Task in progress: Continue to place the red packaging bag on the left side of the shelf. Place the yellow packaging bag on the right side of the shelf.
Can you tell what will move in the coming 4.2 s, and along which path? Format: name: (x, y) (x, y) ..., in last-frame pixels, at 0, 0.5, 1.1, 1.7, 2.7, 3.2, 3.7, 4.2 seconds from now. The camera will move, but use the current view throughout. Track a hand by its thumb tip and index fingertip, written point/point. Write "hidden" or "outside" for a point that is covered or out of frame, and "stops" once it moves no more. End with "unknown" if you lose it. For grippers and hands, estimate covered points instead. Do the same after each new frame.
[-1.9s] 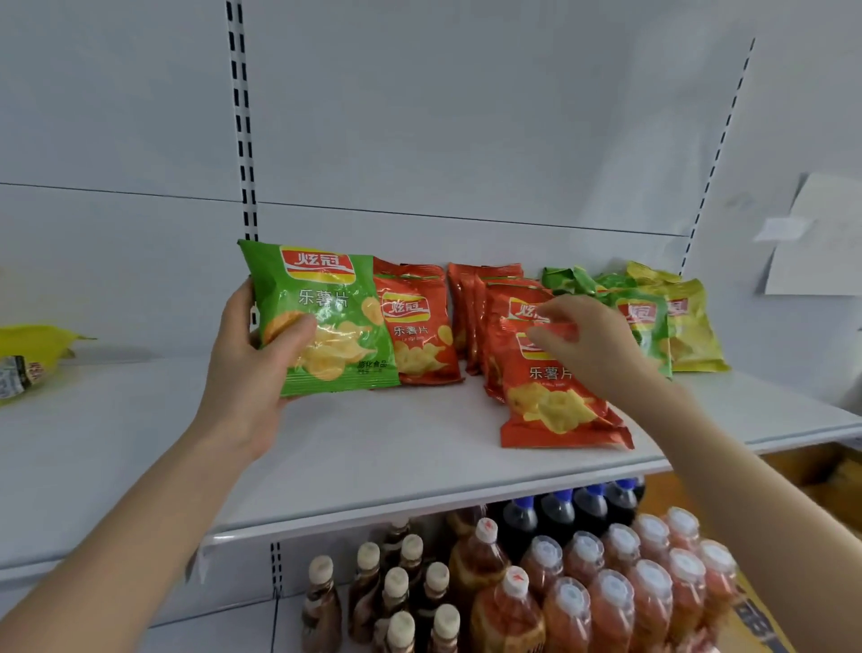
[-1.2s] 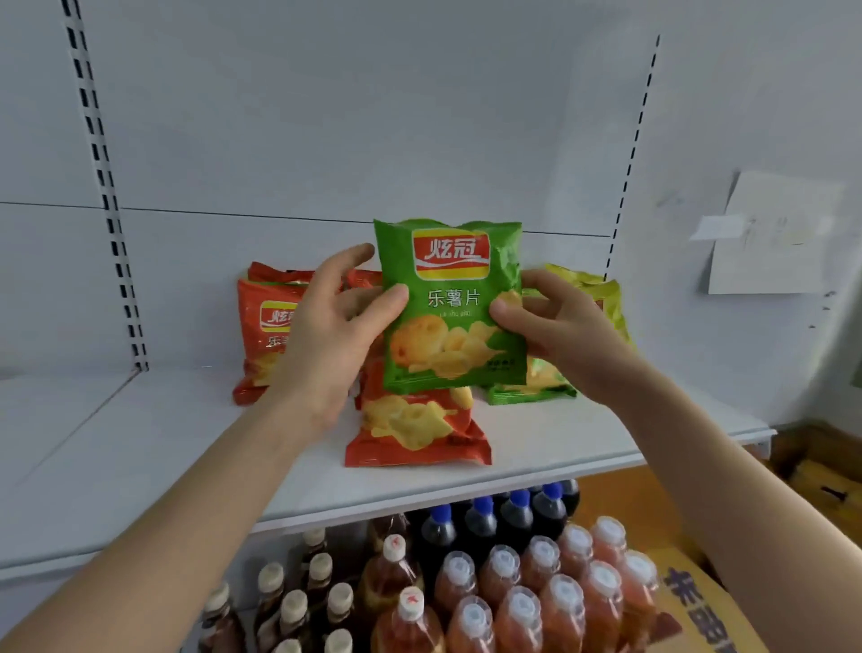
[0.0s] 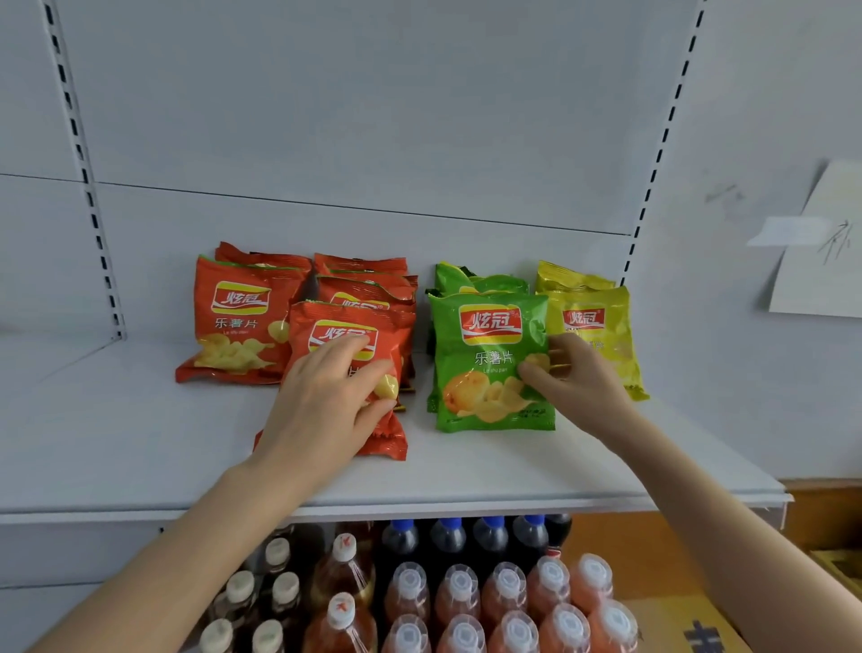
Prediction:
left hand: (376, 417)/(376, 378) (366, 397)/(375, 369) (368, 401)/(365, 379) (72, 476)/(94, 477) outside outside outside outside
right hand: (515, 363)/(530, 343) (518, 365)/(547, 339) (504, 341)/(510, 322) (166, 276)/(178, 262) outside outside outside outside

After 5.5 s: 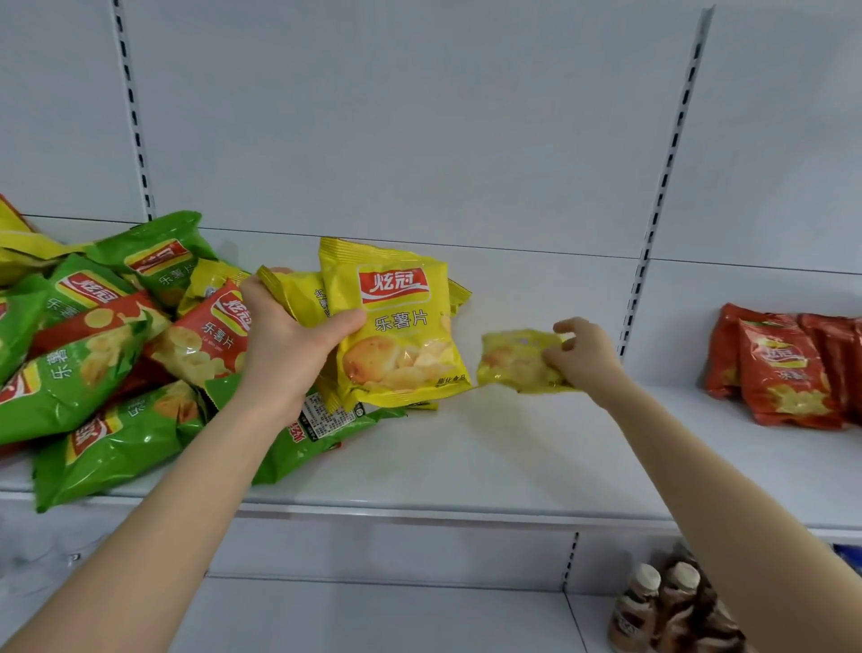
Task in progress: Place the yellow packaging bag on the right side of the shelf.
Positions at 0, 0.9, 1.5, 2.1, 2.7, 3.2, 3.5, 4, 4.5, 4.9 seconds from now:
yellow chip bag: (296, 296) (309, 259) (198, 227) (219, 243) (236, 255) (415, 271) (654, 338) outside outside outside
yellow chip bag: (393, 326) (350, 247) (231, 197) (241, 208) (259, 226) (432, 251) (638, 308) outside outside outside
yellow chip bag: (523, 361) (413, 263) (310, 223) (317, 237) (330, 253) (492, 283) (710, 347) outside outside outside
yellow chip bag: (426, 287) (426, 287) (426, 287) (421, 284) (458, 253) (643, 338) outside outside outside outside
left hand: (363, 307)/(293, 274) (414, 283)/(316, 237) (285, 246)/(169, 194) (294, 260)/(178, 211) (308, 272)/(195, 220) (466, 299)/(378, 233) (683, 367)/(579, 288) outside outside outside
right hand: (548, 353)/(554, 328) (389, 320)/(434, 240) (435, 237)/(455, 211) (416, 306)/(451, 291) (491, 240)/(504, 239) (693, 311)/(690, 319) outside outside outside outside

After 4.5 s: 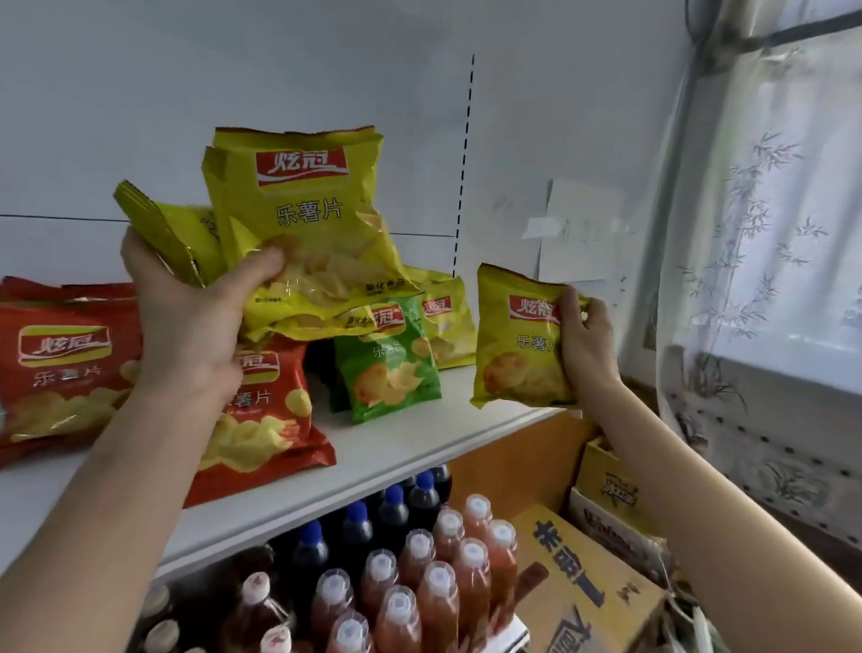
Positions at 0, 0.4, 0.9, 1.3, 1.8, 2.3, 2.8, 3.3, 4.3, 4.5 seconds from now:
yellow chip bag: (178, 238) (268, 219) (361, 234) (444, 247) (414, 246) (390, 253) (436, 260) (477, 274) (473, 288) (472, 289)
yellow chip bag: (218, 195) (311, 180) (407, 192) (479, 217) (482, 252) (462, 255) (502, 268) (513, 294) (497, 343) (506, 349)
yellow chip bag: (310, 222) (377, 210) (438, 216) (531, 240) (534, 255) (500, 335) (500, 289) stops
yellow chip bag: (525, 339) (476, 316) (461, 328) (551, 277) stops
left hand: (276, 246)/(172, 208) (346, 231)/(256, 197) (422, 243)/(341, 209) (503, 262)/(419, 220) (467, 250)/(384, 223) (444, 258)/(360, 228) (490, 269)/(408, 236) (513, 272)/(445, 241) (495, 285)/(437, 257) (495, 287)/(439, 261)
right hand: (570, 282)/(564, 296) (477, 297)/(489, 285) (459, 302)/(465, 296) (534, 241)/(505, 239) (533, 258)/(522, 252) (494, 334)/(502, 296) (491, 332)/(484, 287) (530, 268)/(527, 252) (503, 347)/(493, 297) (519, 351)/(477, 323)

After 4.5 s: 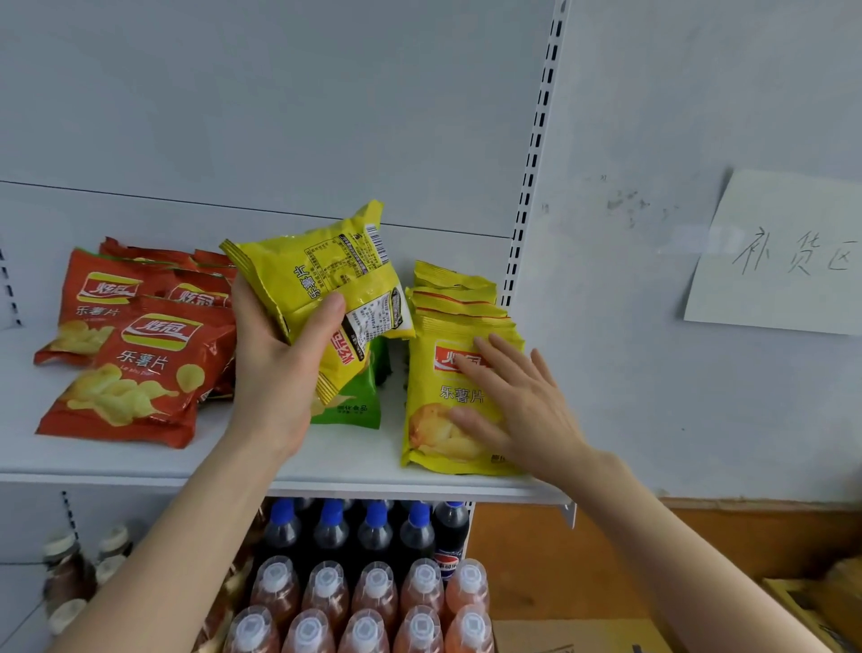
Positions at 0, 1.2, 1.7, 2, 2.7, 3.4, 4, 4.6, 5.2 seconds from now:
yellow chip bag: (323, 294) (459, 348) (483, 422) (471, 306) (494, 316) (462, 385) (468, 389) (469, 391) (470, 403)
yellow chip bag: (461, 394) (461, 334) stops
left hand: (342, 295)/(291, 251) (452, 362)/(384, 285) (459, 384)/(443, 354) (435, 300)/(420, 289) (427, 363)/(400, 326) (440, 417)/(464, 362) (438, 437)/(446, 389) (442, 454)/(440, 401) (453, 458)/(439, 401)
right hand: (448, 401)/(450, 350) (498, 305)/(493, 286) (502, 342)/(497, 323) (528, 324)/(524, 315) (533, 279)/(526, 283) (499, 343)/(508, 323) (511, 340)/(522, 327) (514, 322)/(533, 317) (528, 333)/(537, 329)

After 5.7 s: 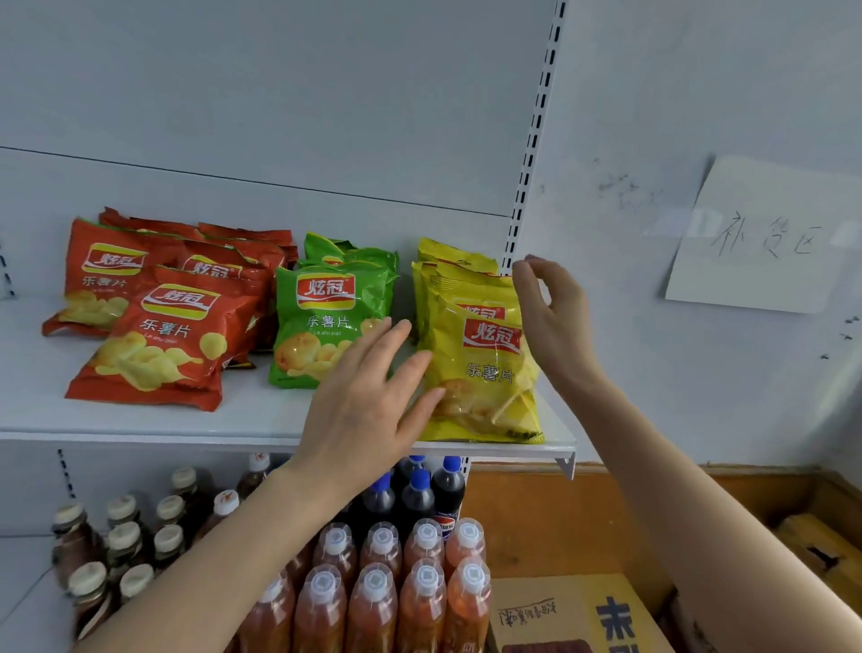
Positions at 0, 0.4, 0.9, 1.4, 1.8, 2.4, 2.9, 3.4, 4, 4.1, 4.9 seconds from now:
green chip bag: (323, 320) (323, 320) (312, 342) (299, 302) (308, 311) (318, 312) (323, 314) (293, 311) (174, 301) (148, 298) outside
red chip bag: (164, 339) (164, 339) (164, 339) (164, 339) (143, 314) (145, 307) (145, 301) (128, 307) outside outside outside
row of red chip bags: (108, 276) (108, 276) (108, 276) (108, 276) (108, 276) (108, 276) (108, 276) (88, 277) outside outside outside
row of red chip bags: (226, 260) (226, 260) (226, 260) (226, 260) (226, 260) (226, 260) (221, 249) (216, 248) (109, 236) (88, 231) outside
row of green chip bags: (347, 253) (347, 253) (347, 253) (315, 253) (335, 249) (342, 251) (341, 255) (316, 251) (224, 240) (206, 237) (98, 224)
left hand: (435, 384)/(415, 357) (231, 352)/(230, 339) (187, 343)/(239, 309) (219, 352)/(246, 327) (227, 365)/(303, 325) (233, 362)/(305, 324) (244, 362)/(310, 321) (230, 367)/(264, 334) (101, 356)/(150, 319) (73, 354)/(125, 318) outside
right hand: (520, 261)/(513, 259) (323, 218)/(356, 197) (312, 259)/(395, 239) (328, 236)/(385, 229) (343, 250)/(402, 246) (329, 241)/(377, 265) (332, 240)/(390, 236) (308, 241)/(357, 242) (204, 230)/(268, 232) (183, 226)/(253, 231) (43, 210)/(147, 217)

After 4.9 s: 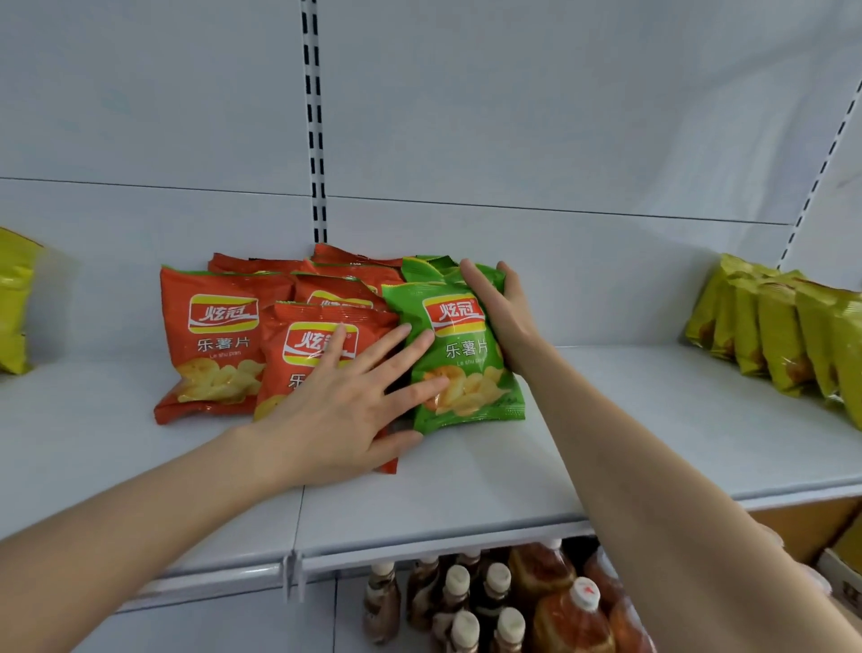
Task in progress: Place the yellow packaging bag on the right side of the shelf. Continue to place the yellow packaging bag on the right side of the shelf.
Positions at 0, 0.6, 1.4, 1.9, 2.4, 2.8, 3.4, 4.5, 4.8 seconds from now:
green chip bag: (461, 353) (439, 356) (436, 357) stops
red chip bag: (321, 377) (282, 383) (270, 397) (255, 424) (255, 424) (255, 424) hidden hidden hidden
row of red chip bags: (218, 341) (161, 353) (151, 366) (151, 366) (151, 366) hidden hidden hidden hidden
row of red chip bags: (346, 280) (313, 281) (319, 301) (319, 301) (319, 301) (319, 301) hidden hidden hidden
row of green chip bags: (438, 271) (418, 270) (421, 269) (421, 270) (421, 270) (421, 270) hidden hidden hidden
left hand: (418, 427)/(436, 376) (405, 424)/(414, 381) (405, 436)/(406, 379) (415, 425)/(396, 384) (516, 450)/(481, 441) (815, 496)/(741, 457) outside outside outside
right hand: (454, 266)/(494, 261) (446, 266)/(477, 266) (475, 256)/(466, 276) (489, 259)/(473, 278) (550, 270)/(540, 278) outside/(856, 317) outside outside outside

